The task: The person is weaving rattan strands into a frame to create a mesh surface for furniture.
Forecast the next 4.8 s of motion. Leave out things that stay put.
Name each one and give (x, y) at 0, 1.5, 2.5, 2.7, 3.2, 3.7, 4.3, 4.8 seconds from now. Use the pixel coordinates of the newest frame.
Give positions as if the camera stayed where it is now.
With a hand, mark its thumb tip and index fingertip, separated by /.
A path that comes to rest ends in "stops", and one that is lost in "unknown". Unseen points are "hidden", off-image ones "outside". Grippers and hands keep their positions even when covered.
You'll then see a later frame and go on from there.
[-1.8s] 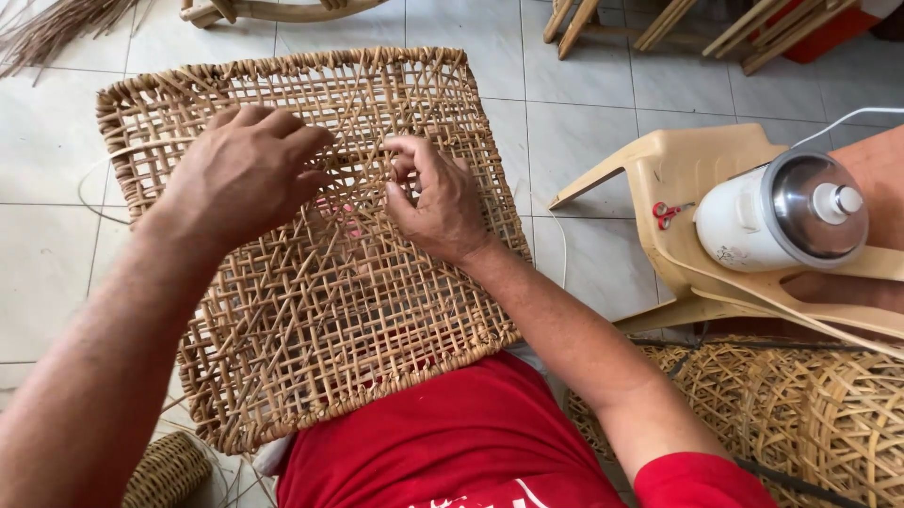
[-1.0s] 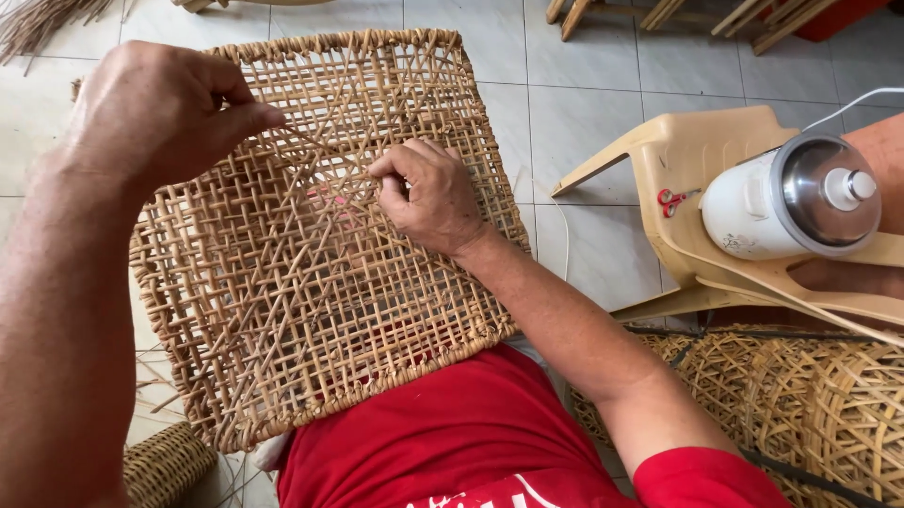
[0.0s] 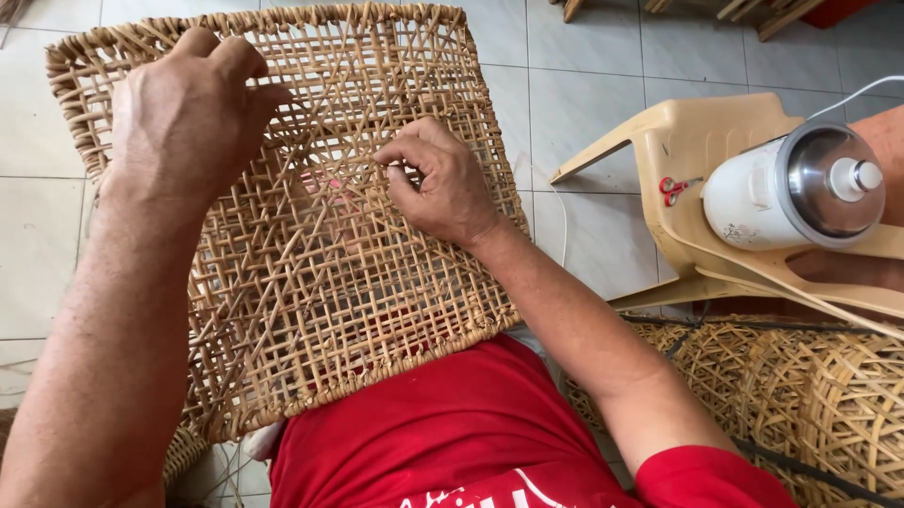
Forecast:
thin rattan strand: (332, 130) (311, 124) (277, 121) (200, 99) (217, 101) (242, 105) (540, 253) (530, 106)
left hand: (272, 86)/(243, 70) (240, 83)/(207, 95) (192, 101)/(155, 100) (69, 60)/(39, 72) unknown
right hand: (399, 168)/(384, 160) (396, 164)/(382, 159) (399, 170)/(389, 166) (401, 169)/(391, 165) (222, 166)/(162, 9) (492, 117)/(486, 133) (356, 122)/(317, 60) (356, 120)/(323, 127)

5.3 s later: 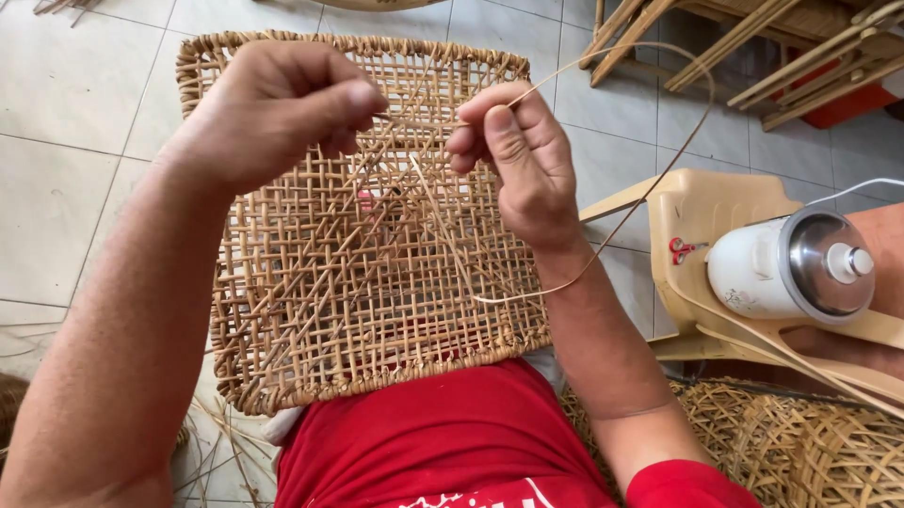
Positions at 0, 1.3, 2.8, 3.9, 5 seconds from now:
thin rattan strand: (706, 92) (518, 185) (568, 178) (587, 155) (609, 192)
left hand: (361, 104)/(366, 116) (446, 267)/(466, 223) (444, 259)/(470, 230) (439, 260)/(468, 232) (436, 259)/(467, 237)
right hand: (488, 117)/(462, 117) (462, 127)/(463, 136) (479, 181)/(464, 180) (480, 143)/(459, 151) (475, 180)/(457, 178)

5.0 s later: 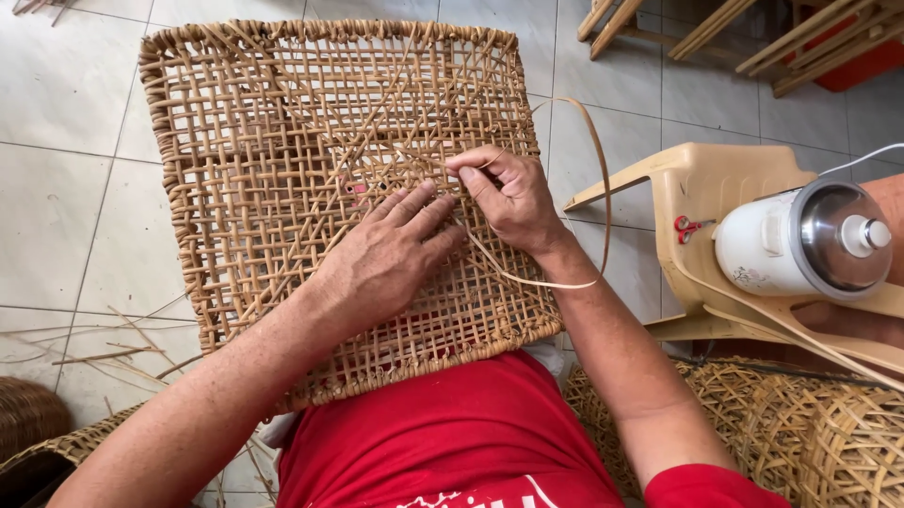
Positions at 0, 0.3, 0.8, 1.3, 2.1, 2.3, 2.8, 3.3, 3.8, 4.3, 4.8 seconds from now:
thin rattan strand: (605, 176) (598, 185) (603, 183) (349, 129) (442, 143) (434, 122) (254, 65) (355, 121) (321, 99) (322, 84) (368, 133)
left hand: (428, 254)/(459, 229) (368, 159)/(381, 152) (365, 143)/(358, 149) (220, 64)/(226, 78) (331, 131)/(328, 107) (349, 137)/(331, 133) unknown
right hand: (464, 169)/(445, 168) (461, 172)/(445, 170) (460, 161)/(435, 160) (409, 152)/(402, 144) (373, 159)/(392, 139) (381, 151)/(392, 137) (396, 158)/(395, 142) (409, 150)/(403, 139) (413, 153)/(404, 138) (431, 142)/(423, 136) (408, 143)/(416, 147)

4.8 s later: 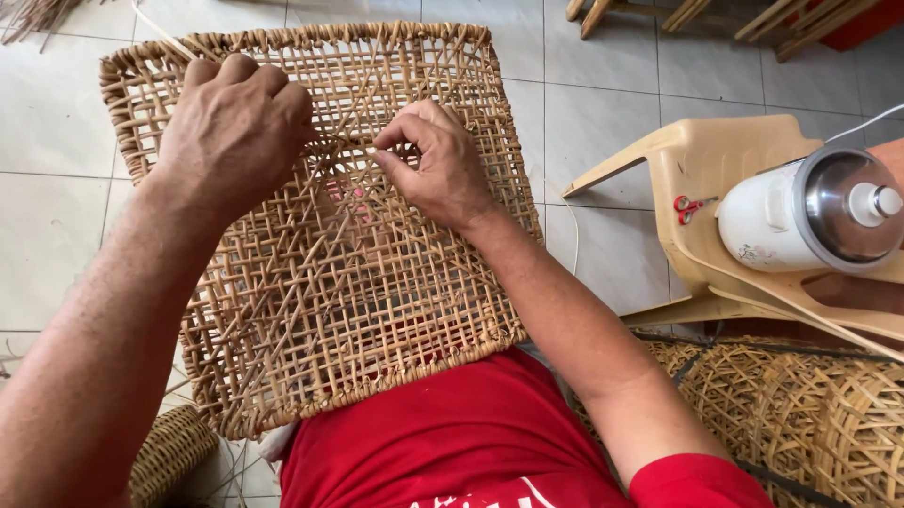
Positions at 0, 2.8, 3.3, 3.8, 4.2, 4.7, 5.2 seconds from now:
thin rattan strand: (339, 144) (86, 59) (184, 73) (232, 68) (299, 116) (376, 71) (560, 163)
right hand: (381, 150)/(389, 153) (252, 127)/(265, 136) (230, 109)/(225, 109) (420, 128)/(384, 134) (359, 101)/(324, 92) (482, 156)/(479, 158) (410, 77)/(402, 67)

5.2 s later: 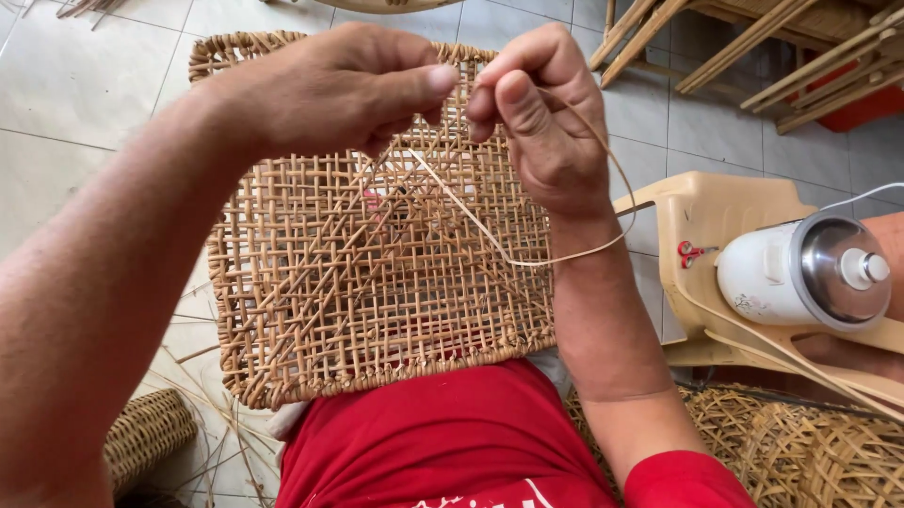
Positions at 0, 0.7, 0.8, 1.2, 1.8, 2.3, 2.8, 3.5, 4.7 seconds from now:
thin rattan strand: (621, 176) (593, 199) (611, 151) (651, 146) (696, 153) (688, 156) (617, 171) (646, 154) (643, 153)
left hand: (444, 75)/(422, 126) (403, 99)/(385, 127) (423, 109)/(398, 134) (350, 58)/(346, 68) (330, 44)/(369, 53) (398, 171)/(396, 108) (419, 257)/(450, 195) (419, 250)/(458, 204) (418, 248)/(460, 197)
right hand: (512, 84)/(498, 76) (507, 101)/(469, 97) (484, 109)/(449, 112) (519, 107)/(492, 116) (502, 106)/(470, 104) (509, 113)/(487, 119) (491, 134)/(474, 143) stops

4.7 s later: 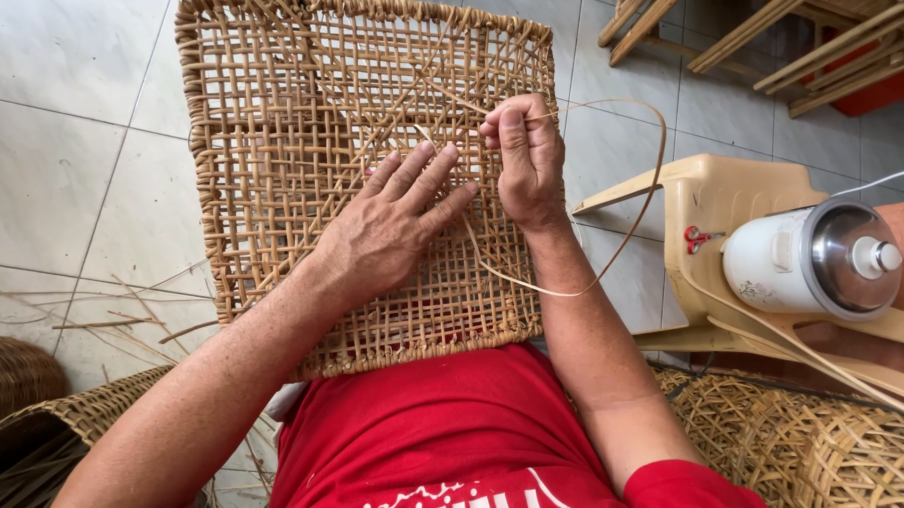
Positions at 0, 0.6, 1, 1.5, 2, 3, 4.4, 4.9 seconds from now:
thin rattan strand: (662, 141) (686, 140) (672, 128) (621, 163) (619, 144) (720, 143) (547, 200) (512, 193)
left hand: (423, 235)/(468, 183) (421, 204)/(456, 153) (392, 80)/(387, 81) (366, 79)/(362, 84) (353, 69)/(350, 78) (430, 195)/(449, 179) (444, 234)/(457, 225) (446, 242)/(455, 222)
right hand: (509, 114)/(490, 122) (514, 111)/(492, 122) (536, 101)/(510, 113) (534, 103)/(508, 113) (533, 102)/(508, 112) (554, 101)/(526, 112) (481, 136)/(478, 157) (462, 126)/(475, 148)

